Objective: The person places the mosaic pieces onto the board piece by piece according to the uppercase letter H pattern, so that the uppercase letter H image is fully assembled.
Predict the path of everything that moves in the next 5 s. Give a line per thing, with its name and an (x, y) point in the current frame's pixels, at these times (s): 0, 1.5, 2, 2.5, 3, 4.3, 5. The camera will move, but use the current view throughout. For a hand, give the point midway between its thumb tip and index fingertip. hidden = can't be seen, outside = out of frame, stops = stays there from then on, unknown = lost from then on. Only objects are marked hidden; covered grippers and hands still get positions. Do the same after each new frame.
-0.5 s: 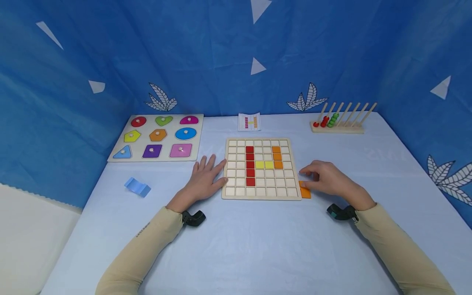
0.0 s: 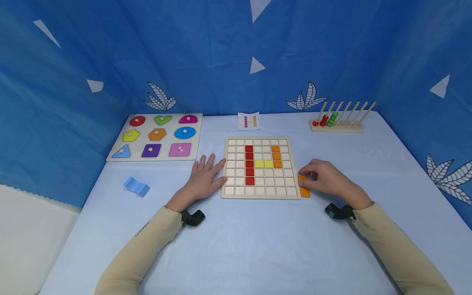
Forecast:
orange square mosaic tile: (302, 179) (283, 171) (278, 171) stops
right hand: (301, 180) (282, 174) (277, 173) (277, 174) (278, 174) (298, 189) (304, 196)

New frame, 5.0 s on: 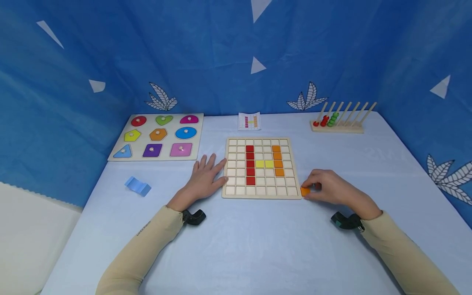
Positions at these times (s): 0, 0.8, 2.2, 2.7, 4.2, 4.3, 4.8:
orange square mosaic tile: (305, 191) (306, 190) (307, 186) (291, 180) (281, 180) stops
right hand: (304, 196) (304, 195) (308, 190) (291, 183) (282, 184) stops

